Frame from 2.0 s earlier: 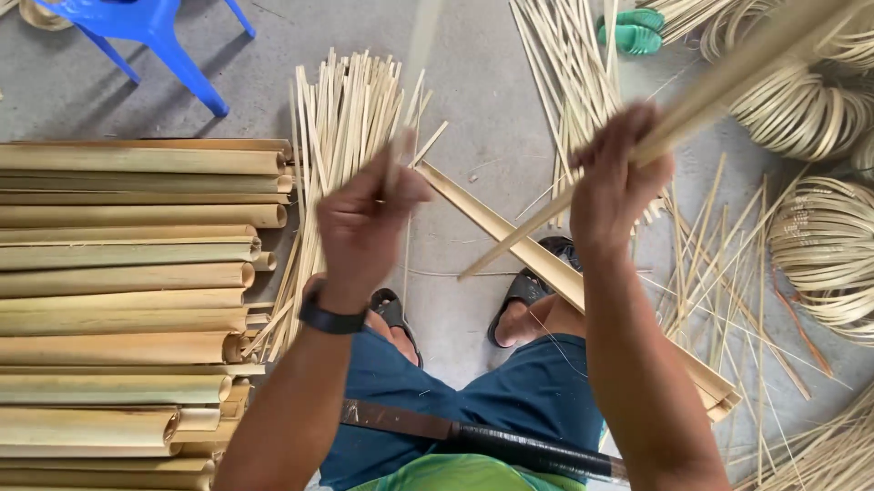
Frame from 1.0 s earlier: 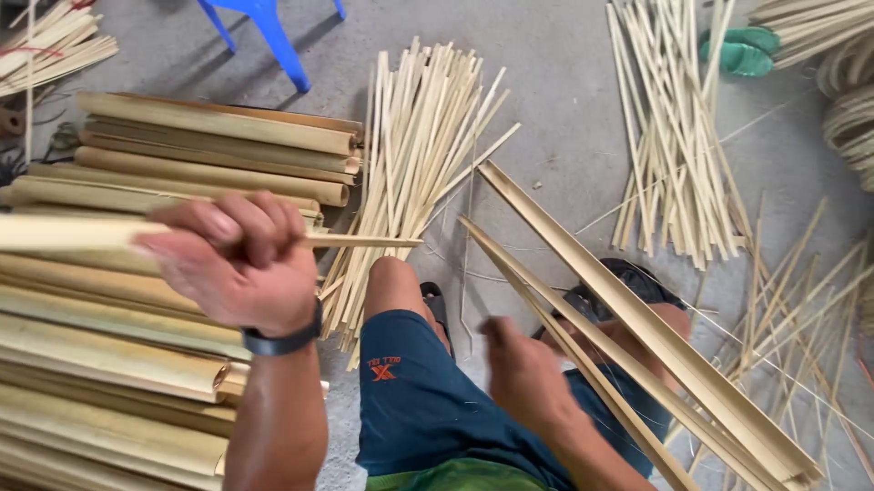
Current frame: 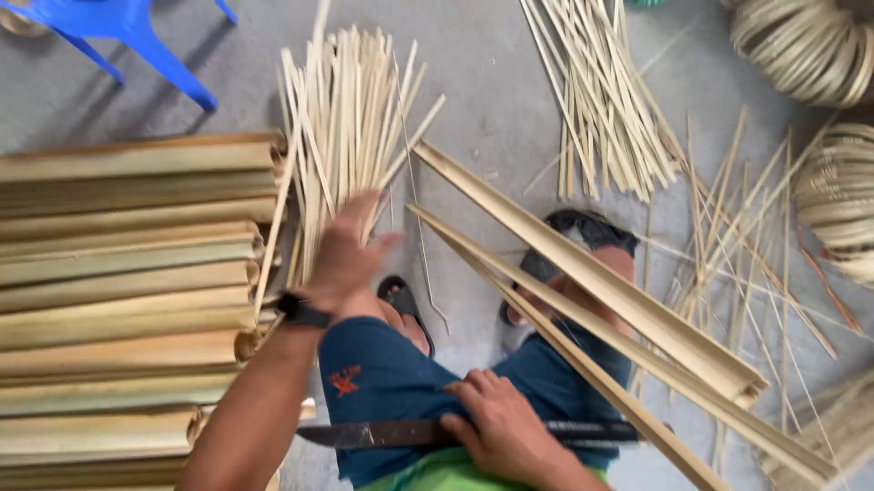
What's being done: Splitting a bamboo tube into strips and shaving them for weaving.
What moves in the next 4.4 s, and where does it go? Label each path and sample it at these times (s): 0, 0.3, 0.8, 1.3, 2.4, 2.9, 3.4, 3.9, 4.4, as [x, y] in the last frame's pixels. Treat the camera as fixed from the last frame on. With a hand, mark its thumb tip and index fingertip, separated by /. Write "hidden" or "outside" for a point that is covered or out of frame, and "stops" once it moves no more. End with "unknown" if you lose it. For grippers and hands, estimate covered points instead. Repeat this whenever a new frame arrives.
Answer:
black-handled knife: [457, 432] [502, 421] [497, 431] [465, 426] stops
partly split bamboo slat: [601, 348] [598, 343] [602, 316] [539, 78] [466, 46] [492, 125] [394, 260] [154, 216] [178, 179]
narrow bamboo strip: hidden hidden hidden hidden hidden hidden [637, 151] [648, 157] [650, 190]
left hand: [396, 243]/[371, 198] [554, 349]/[600, 310] [553, 300]/[571, 284] [489, 200]/[497, 179] [420, 107]/[449, 136] [332, 155]/[372, 168] [177, 212]/[231, 207] [42, 218]/[105, 185] [107, 210]/[173, 174]
right hand: [444, 426]/[448, 396] [464, 453]/[465, 431] [515, 446]/[509, 421] [512, 146]/[507, 115] [470, 91]/[469, 82] [513, 89]/[502, 94] [712, 145]/[648, 160] [798, 85]/[717, 128] outside/[794, 158]

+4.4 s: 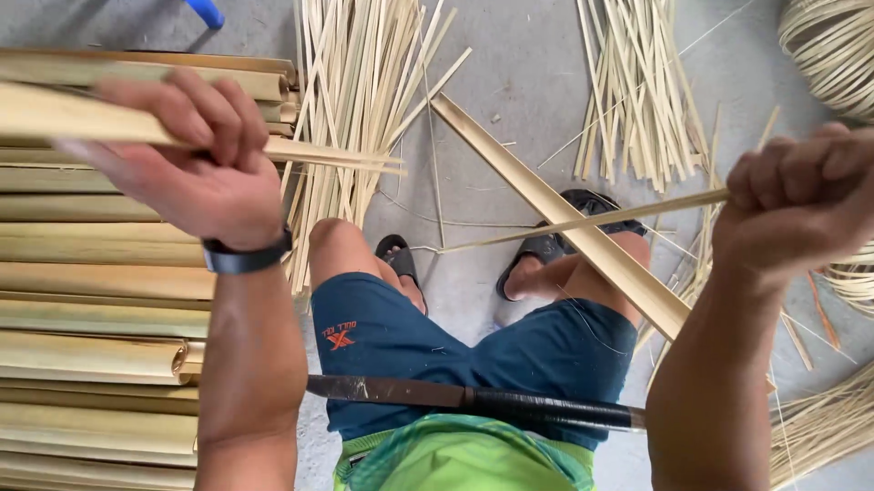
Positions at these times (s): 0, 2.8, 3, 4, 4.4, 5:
wide curved bamboo slat: [587, 239] [587, 239] [587, 239] [660, 126] outside [664, 87]
partly split bamboo slat: [205, 136] [519, 214] [486, 150] hidden hidden hidden
left hand: [120, 161]/[192, 127] [358, 283]/[369, 282] [337, 264]/[343, 261] [598, 151]/[629, 92] outside outside

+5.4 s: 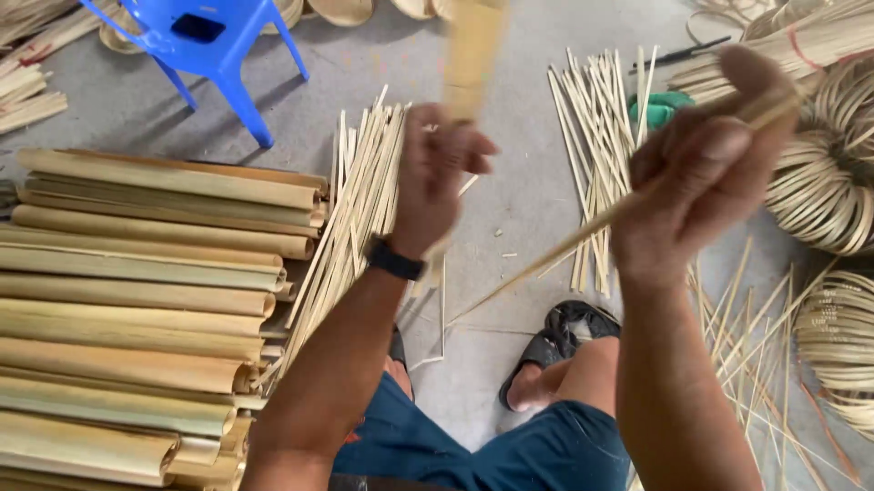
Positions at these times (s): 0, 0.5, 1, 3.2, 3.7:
wide curved bamboo slat: [601, 225] [610, 242] [653, 343] [606, 269] [615, 268]
left hand: [454, 130]/[459, 118] [590, 272]/[565, 240] [608, 302]/[606, 298] [81, 138]/[117, 172] [266, 92]/[308, 143]
right hand: [725, 124]/[710, 63] [841, 174]/[772, 170] [806, 405]/[780, 416] [807, 227]/[766, 238] [735, 214]/[702, 264]

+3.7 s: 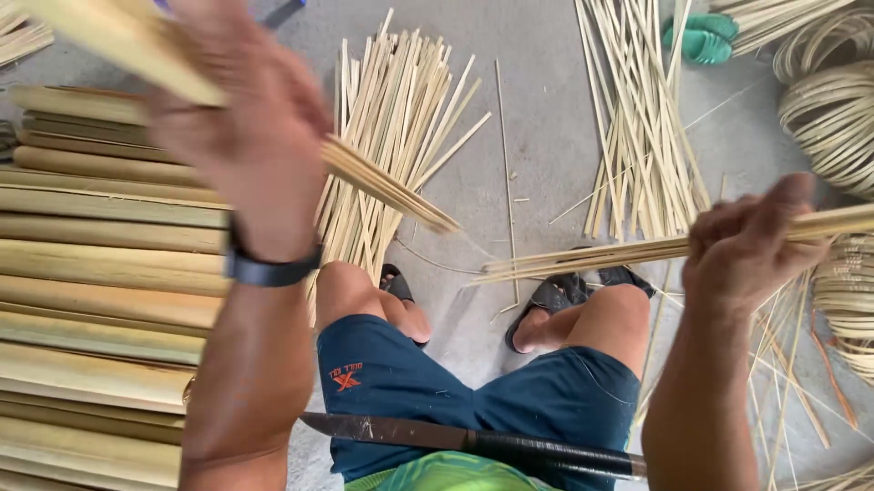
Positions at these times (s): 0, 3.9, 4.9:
hollow bamboo tube: hidden [112, 241] [307, 185]
left hand: [247, 35]/[303, 100] [235, 280]/[238, 268] [299, 166]/[247, 151]
right hand: [799, 186]/[747, 241] [404, 231]/[388, 249] [504, 331]/[499, 308]

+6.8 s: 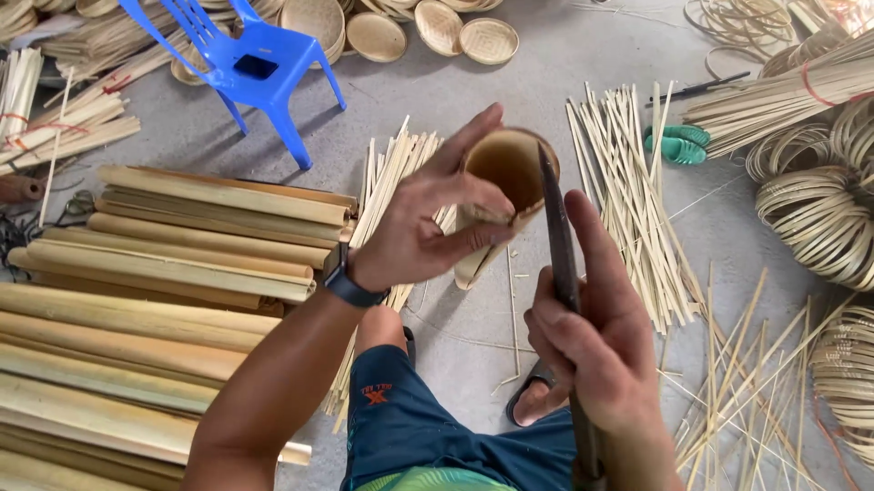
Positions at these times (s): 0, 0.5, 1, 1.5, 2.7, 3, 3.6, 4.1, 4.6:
black-handled knife: [569, 307] [528, 302] [518, 299] [504, 296] [530, 310] [525, 303] [547, 433] [530, 294] [515, 304]
hollow bamboo tube: [497, 202] [512, 208] [512, 204] [497, 202] [517, 207] [528, 210] [526, 210] [525, 211] [522, 216]
left hand: [510, 239]/[508, 205] [535, 246]/[520, 216] [529, 241]/[518, 208] [510, 236]/[499, 201] [502, 230]/[504, 203] [515, 244]/[522, 219] [687, 225]/[721, 176] [508, 238]/[514, 216] [510, 251]/[522, 228]
right hand: [553, 318]/[569, 205] [529, 306]/[584, 195] [527, 304]/[577, 190] [509, 301]/[558, 187] [530, 313]/[556, 209] [536, 313]/[590, 199] [522, 320]/[557, 214] [536, 311]/[565, 212] [527, 320]/[580, 207]

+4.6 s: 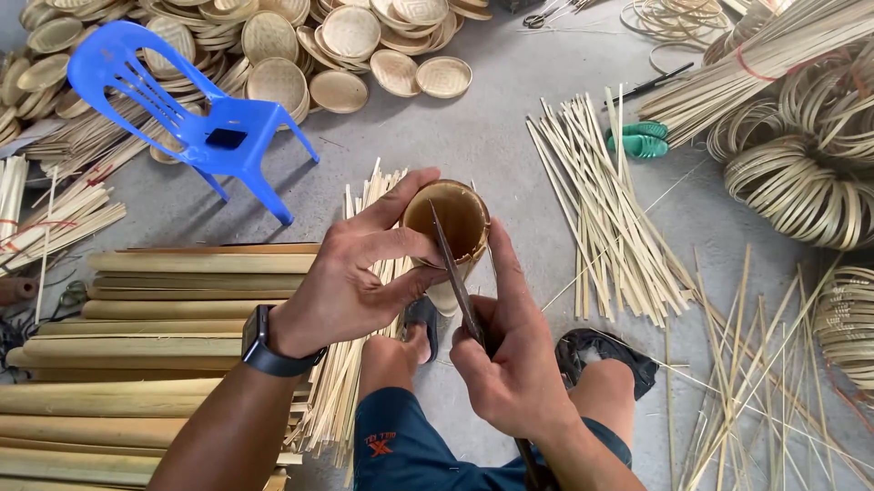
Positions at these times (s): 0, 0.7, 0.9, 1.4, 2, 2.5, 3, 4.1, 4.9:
black-handled knife: [472, 325] [476, 339] [479, 330] [470, 328] [488, 372] [482, 321] [466, 325] [458, 326] [455, 336]
hollow bamboo tube: [445, 245] [445, 252] [442, 234] [438, 245] [414, 224] [429, 244] [433, 250] [423, 252] [421, 265]
left hand: [443, 280]/[444, 257] [521, 238]/[521, 190] [431, 253]/[422, 231] [439, 280]/[440, 255] [562, 248]/[551, 204] [424, 272]/[421, 247] [429, 283]/[427, 261] [423, 284]/[420, 265] [403, 244]/[418, 231]
right hand: [473, 343]/[504, 225] [467, 333]/[475, 267] [472, 324]/[487, 243] [468, 345]/[497, 224] [456, 328]/[461, 296] [472, 342]/[483, 227] [466, 345]/[494, 223] [458, 348]/[476, 227] [457, 362]/[469, 239]

